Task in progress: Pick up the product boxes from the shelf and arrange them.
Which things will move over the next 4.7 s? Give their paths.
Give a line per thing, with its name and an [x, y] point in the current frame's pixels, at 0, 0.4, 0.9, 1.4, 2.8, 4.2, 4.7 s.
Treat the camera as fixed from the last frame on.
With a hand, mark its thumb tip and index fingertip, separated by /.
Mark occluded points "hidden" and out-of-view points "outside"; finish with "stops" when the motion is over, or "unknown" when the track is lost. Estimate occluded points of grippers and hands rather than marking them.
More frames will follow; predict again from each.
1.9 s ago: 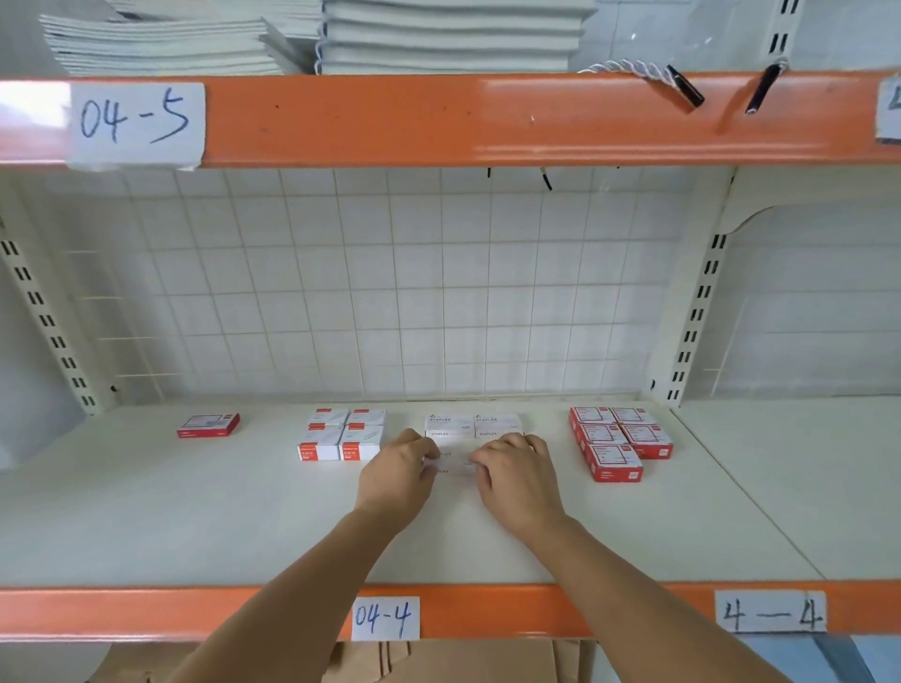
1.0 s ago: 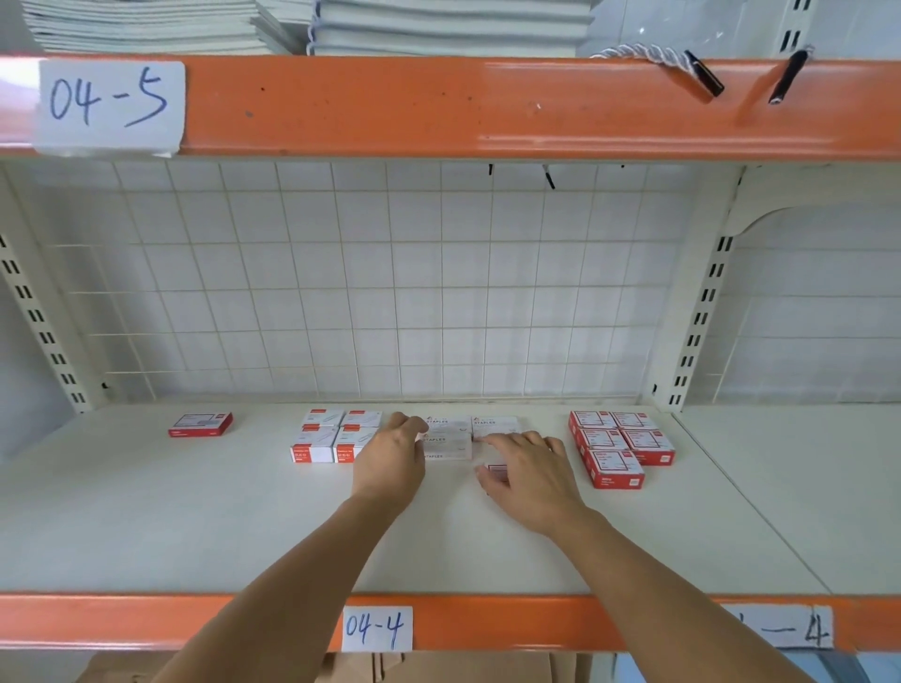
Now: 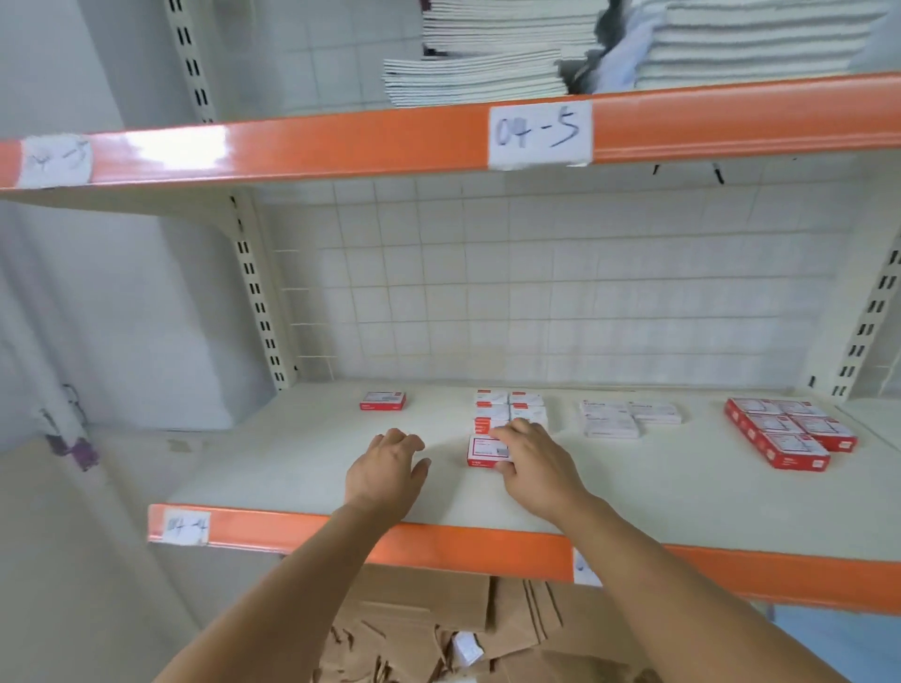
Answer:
flat red and white box: [491, 451] [420, 439] [419, 410] [418, 403] [404, 400] stops
left hand: [424, 450]/[421, 436] [364, 433]/[366, 421] [375, 402]/[377, 379] [378, 398]/[389, 381] [549, 435]/[559, 411] outside outside
right hand: [498, 454]/[488, 423] [428, 441]/[422, 415] [432, 415]/[423, 390] [428, 409]/[422, 385] [614, 456]/[639, 426] outside outside

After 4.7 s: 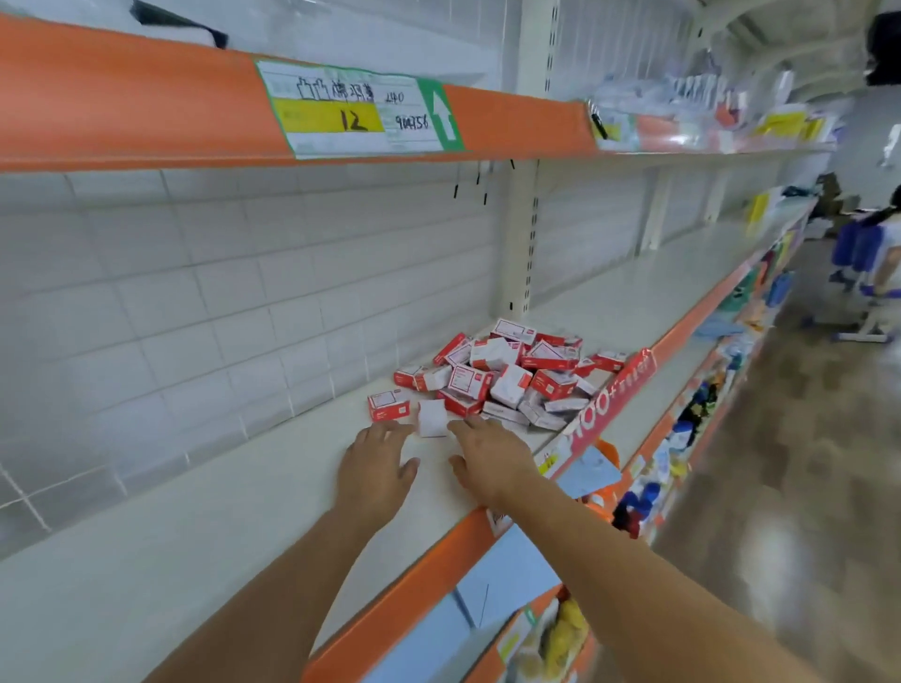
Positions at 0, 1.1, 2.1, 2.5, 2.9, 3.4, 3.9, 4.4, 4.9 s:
red box with white label: [390, 406] [377, 435] outside hidden hidden hidden hidden hidden hidden
white box with orange patch: [432, 418] [416, 429] outside hidden hidden hidden hidden hidden hidden
left hand: [417, 449]/[411, 415] [379, 436]/[376, 407] outside unknown
right hand: [453, 449]/[451, 419] [415, 420]/[413, 408] outside unknown

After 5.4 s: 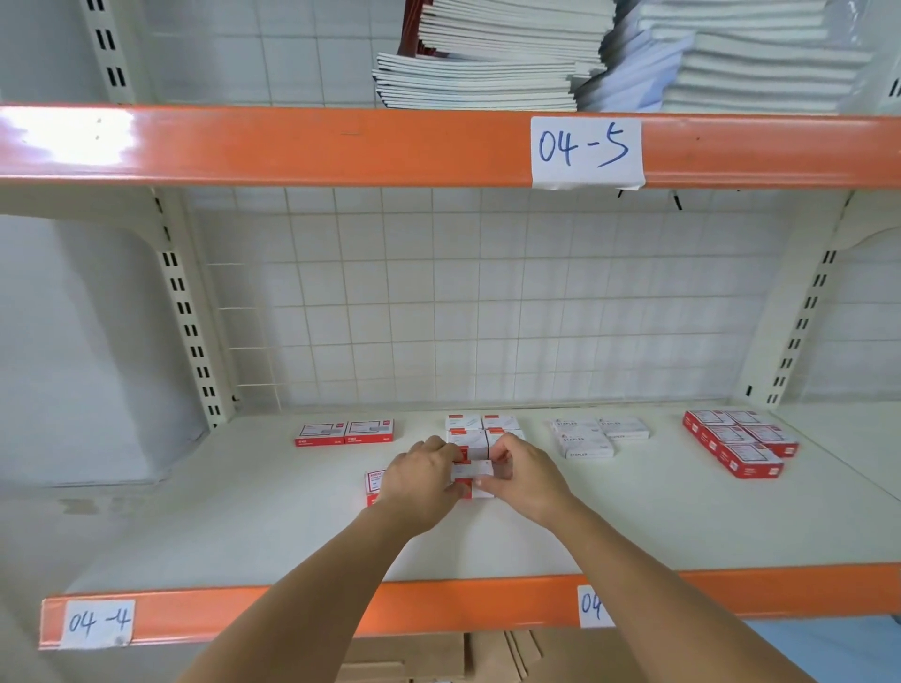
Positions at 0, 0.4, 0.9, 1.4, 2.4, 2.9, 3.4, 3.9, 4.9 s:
red box with white label: [379, 487] [379, 487] [394, 480] [548, 459] [822, 464] [789, 459] stops
left hand: [467, 474]/[460, 449] [467, 462]/[463, 441] [398, 486]/[394, 448] [557, 469]/[548, 422] [782, 470]/[761, 428] [766, 458]/[754, 439] [787, 449]/[764, 432] outside outside
right hand: [475, 478]/[489, 460] [478, 459]/[493, 457] [462, 444]/[471, 435] [562, 467]/[545, 430] [842, 474]/[815, 439] [808, 466]/[779, 438] [813, 460]/[804, 438] outside outside

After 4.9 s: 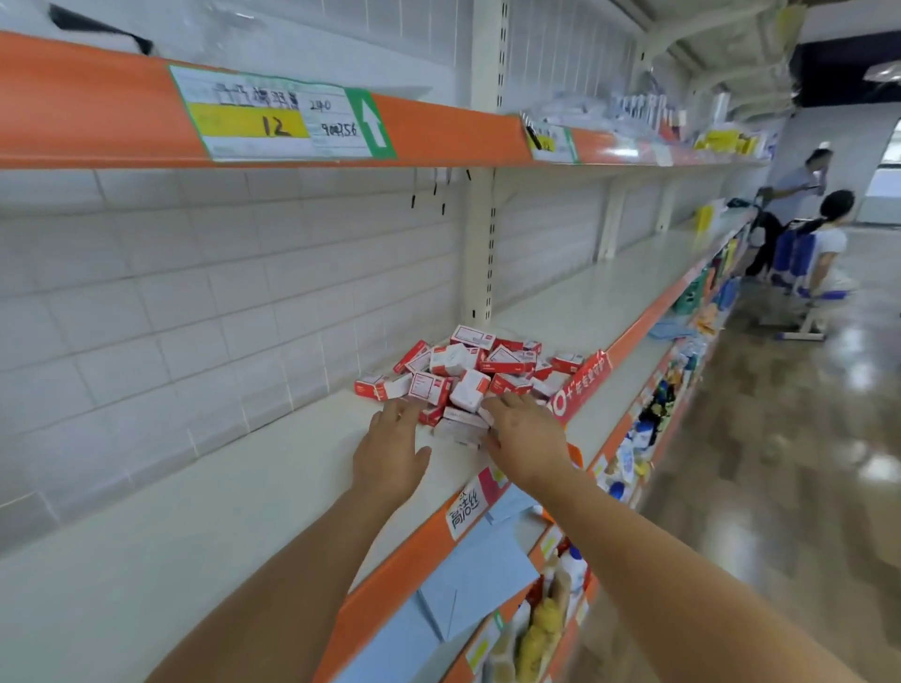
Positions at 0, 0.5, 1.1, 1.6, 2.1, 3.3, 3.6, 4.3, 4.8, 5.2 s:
red box with white label: [428, 389] [435, 389] [372, 437] outside hidden hidden hidden outside outside outside
white box with orange patch: [470, 390] [462, 392] [415, 433] [202, 592] outside hidden hidden hidden hidden hidden
left hand: [427, 440]/[422, 395] [434, 395]/[433, 356] [382, 436]/[365, 409] [99, 674]/[53, 632] unknown
right hand: [482, 424]/[482, 395] [460, 398]/[462, 360] [408, 441]/[401, 405] [190, 607]/[162, 562] unknown

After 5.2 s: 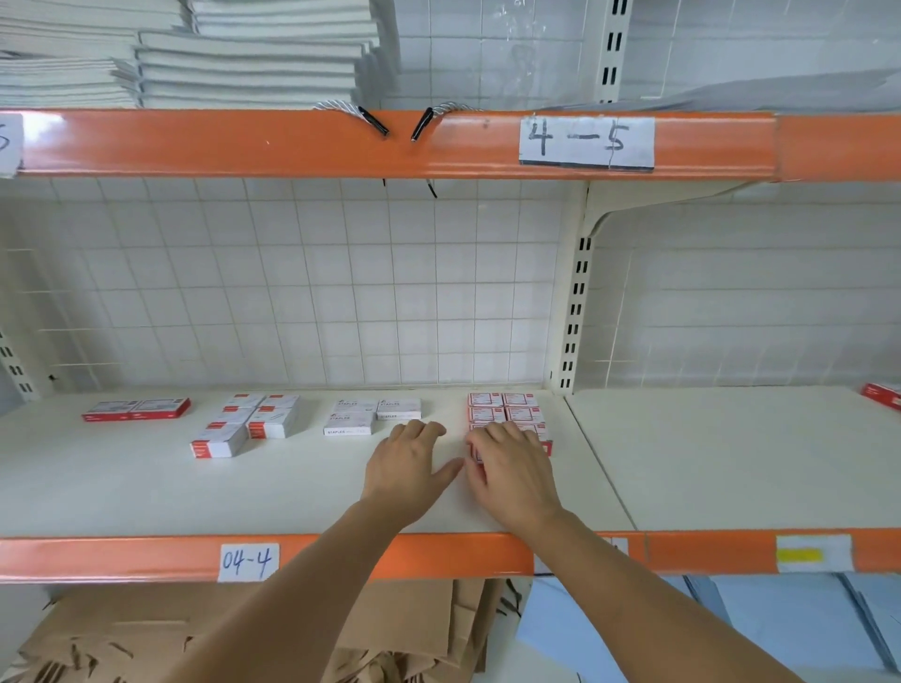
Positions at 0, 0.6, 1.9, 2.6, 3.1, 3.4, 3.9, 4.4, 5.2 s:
white box with orange patch: [388, 463] [370, 459] [266, 451] [260, 442] stops
left hand: [459, 451]/[443, 422] [273, 461]/[265, 441] [205, 443]/[228, 423] [217, 438]/[234, 420] [370, 455]/[386, 432] [505, 493]/[519, 466] [852, 599]/[850, 561] outside outside
right hand: [466, 449]/[466, 438] [382, 472]/[370, 424] [270, 451]/[270, 429] [257, 437]/[268, 416] [422, 469]/[447, 442] [577, 536]/[606, 508] outside outside outside

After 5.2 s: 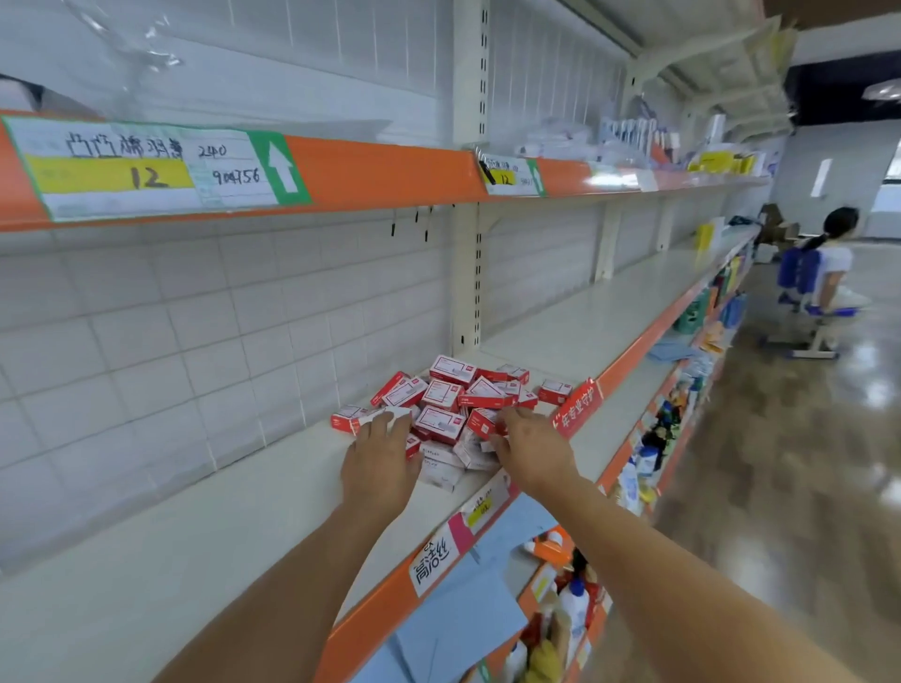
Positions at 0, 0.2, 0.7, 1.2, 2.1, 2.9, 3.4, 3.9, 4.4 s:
white box with orange patch: [410, 445] [410, 439] [409, 424] [374, 455] outside hidden hidden hidden hidden
red box with white label: [484, 423] [483, 420] [478, 420] [430, 445] outside hidden outside outside outside
left hand: [420, 443]/[406, 404] [417, 429]/[404, 400] [405, 429]/[407, 398] [367, 461]/[374, 422] outside unknown
right hand: [493, 426]/[498, 414] [481, 419]/[482, 394] [464, 427]/[472, 398] [420, 453]/[425, 418] outside unknown

